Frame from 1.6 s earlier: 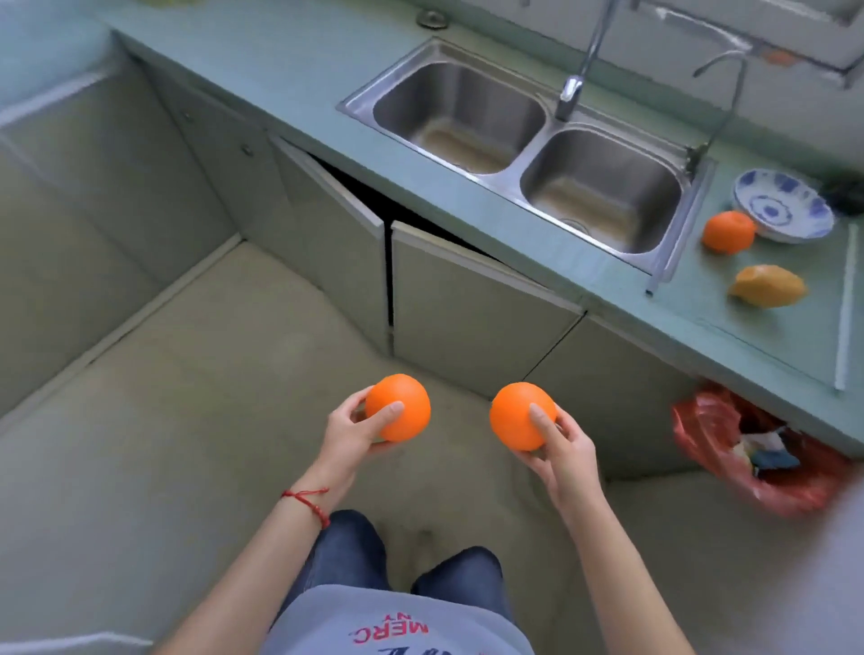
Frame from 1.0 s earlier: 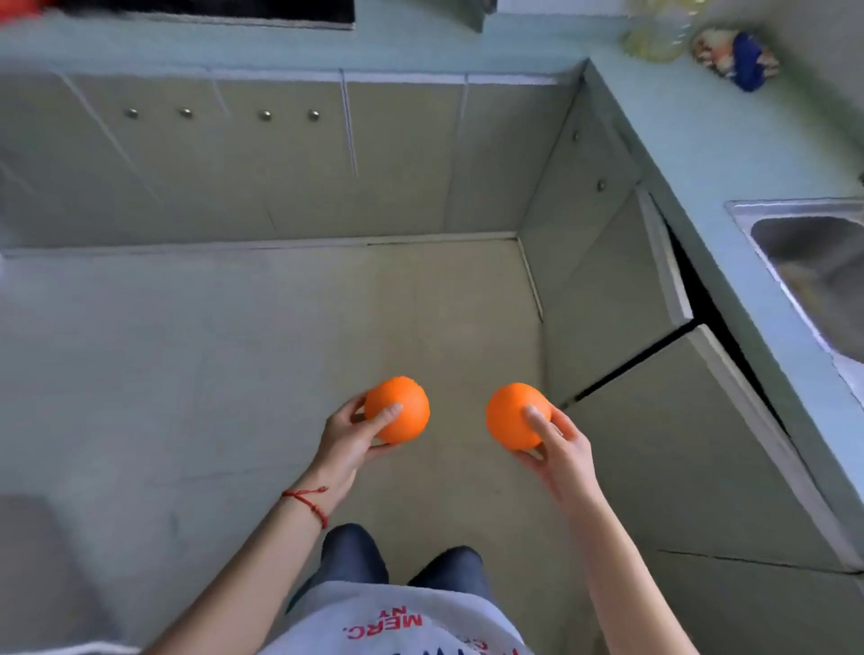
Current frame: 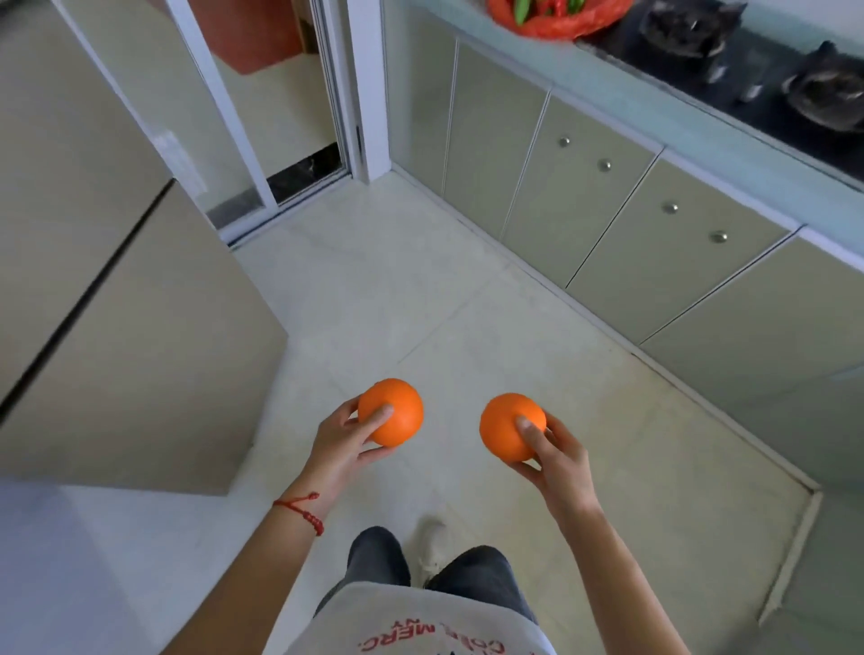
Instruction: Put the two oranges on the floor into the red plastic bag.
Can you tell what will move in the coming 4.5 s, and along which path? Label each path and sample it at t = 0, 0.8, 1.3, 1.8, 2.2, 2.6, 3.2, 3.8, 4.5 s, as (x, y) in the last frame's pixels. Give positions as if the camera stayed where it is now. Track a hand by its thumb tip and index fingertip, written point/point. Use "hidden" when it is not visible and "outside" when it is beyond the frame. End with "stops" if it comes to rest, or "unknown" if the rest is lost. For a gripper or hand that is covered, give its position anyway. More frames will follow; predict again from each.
large orange: (390, 412) (403, 155) (448, 55) outside outside outside outside outside outside
large orange: (513, 427) (490, 167) (515, 70) outside outside outside outside outside outside
left hand: (389, 405)/(376, 393) (401, 175)/(387, 186) (440, 80)/(429, 94) (494, 15)/(483, 25) outside outside outside outside outside
right hand: (519, 418)/(526, 406) (498, 182)/(501, 187) (520, 88)/(521, 99) (560, 15)/(560, 23) outside outside outside outside outside

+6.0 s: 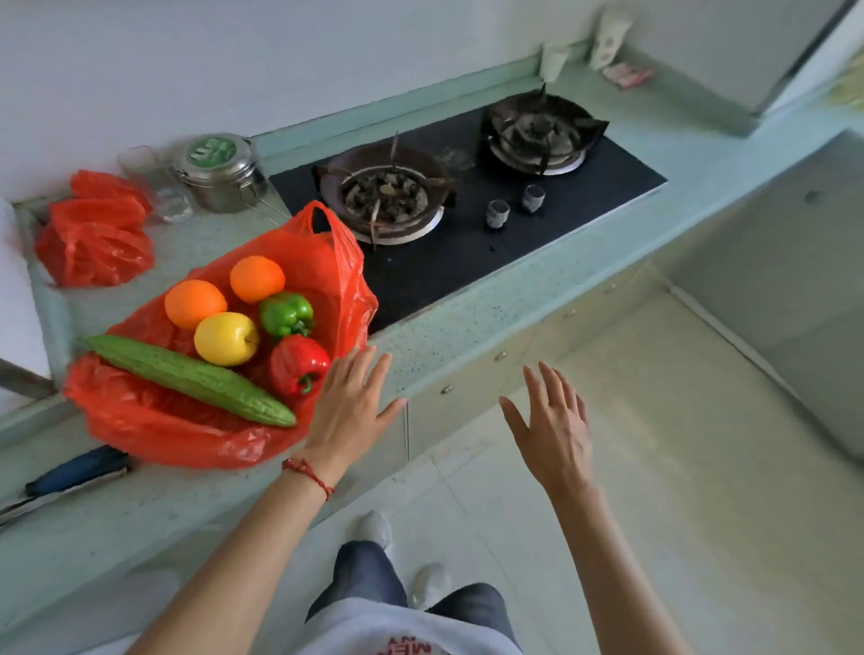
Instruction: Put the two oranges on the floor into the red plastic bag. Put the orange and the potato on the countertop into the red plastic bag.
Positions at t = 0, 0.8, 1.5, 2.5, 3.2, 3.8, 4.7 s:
left hand: (400, 400)/(379, 371) (614, 515)/(611, 474) outside/(778, 636) outside outside outside outside
right hand: (507, 387)/(526, 381) (742, 644)/outside outside outside outside outside outside

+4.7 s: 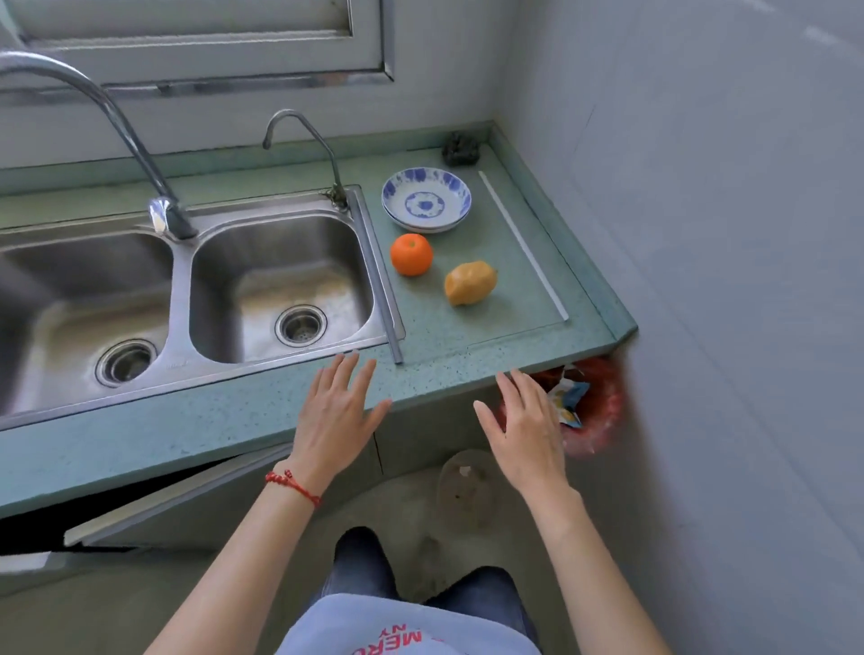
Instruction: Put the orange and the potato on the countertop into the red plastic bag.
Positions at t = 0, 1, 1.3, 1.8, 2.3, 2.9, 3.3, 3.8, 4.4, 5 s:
small orange: (412, 254) (412, 254) (413, 254) (416, 256) (408, 273) (386, 364) (328, 490) outside outside outside
potato: (470, 282) (470, 282) (470, 282) (471, 285) (478, 302) (474, 354) (420, 423) outside outside outside
left hand: (389, 397)/(368, 366) (415, 242)/(392, 232) (422, 243)/(400, 235) (422, 250)/(409, 242) (409, 264)/(401, 261) (386, 358)/(364, 354) (323, 489)/(299, 481) outside outside outside
right hand: (477, 399)/(499, 370) (477, 272)/(502, 290) (464, 267)/(489, 279) (465, 271)/(487, 280) (473, 289)/(496, 295) (468, 344)/(480, 334) (412, 419)/(416, 393) outside/(251, 616) outside outside

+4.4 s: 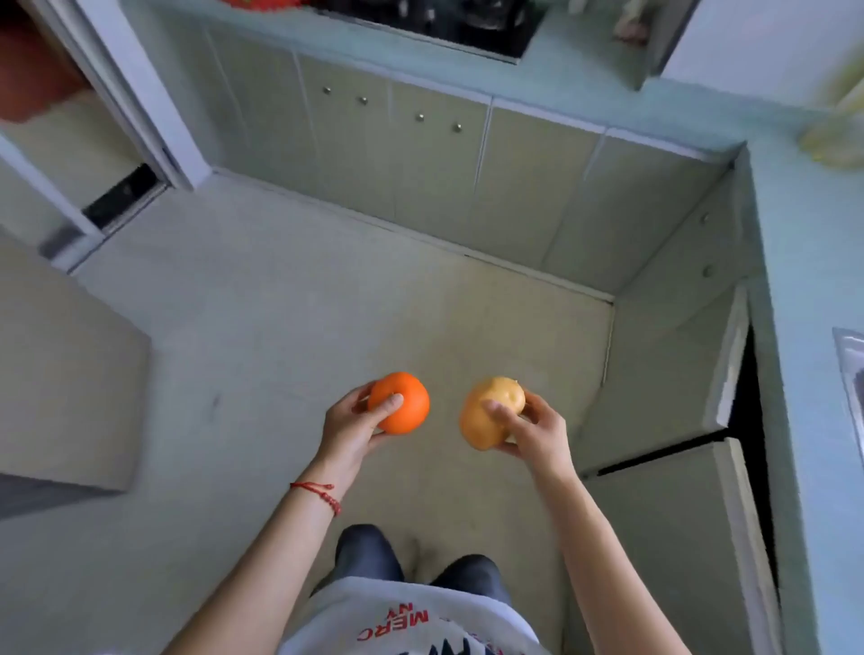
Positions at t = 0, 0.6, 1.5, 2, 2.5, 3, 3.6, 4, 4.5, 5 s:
small orange: (398, 402) (270, 398) (202, 208) (192, 112) (174, 40) (195, 4) outside outside outside outside
potato: (491, 412) (367, 367) (284, 192) (259, 101) (232, 42) (242, 6) outside outside outside outside
left hand: (398, 396)/(389, 381) (265, 387)/(249, 383) (194, 194)/(187, 201) (184, 98)/(177, 108) (169, 28)/(166, 36) outside/(189, 2) outside outside outside outside
right hand: (488, 403)/(501, 389) (356, 358)/(369, 342) (275, 178)/(290, 177) (249, 85)/(263, 89) (223, 27)/(239, 36) outside/(251, 1) outside outside outside outside

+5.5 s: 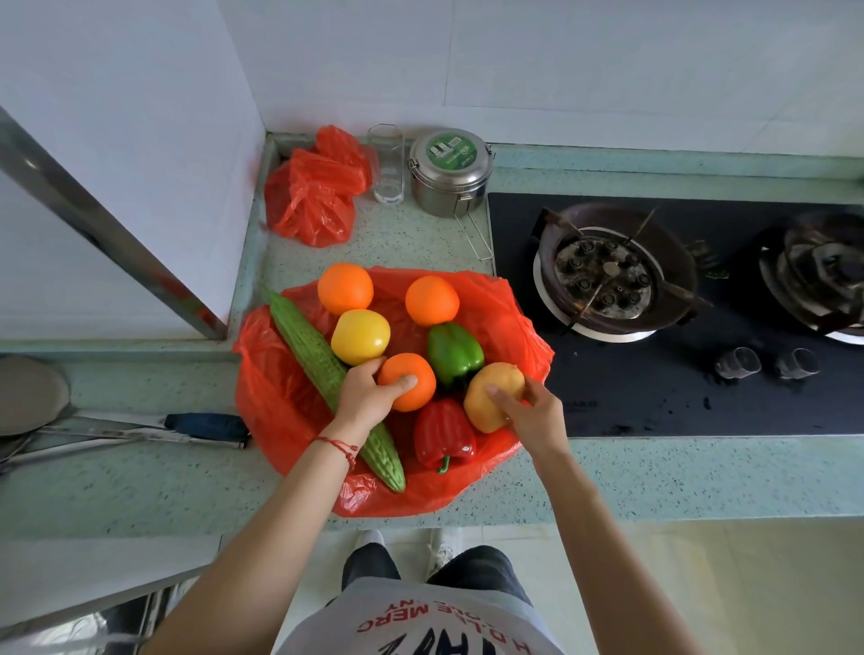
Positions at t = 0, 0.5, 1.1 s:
left hand: (416, 375)/(399, 364) (408, 376)/(383, 356) (386, 375)/(375, 356)

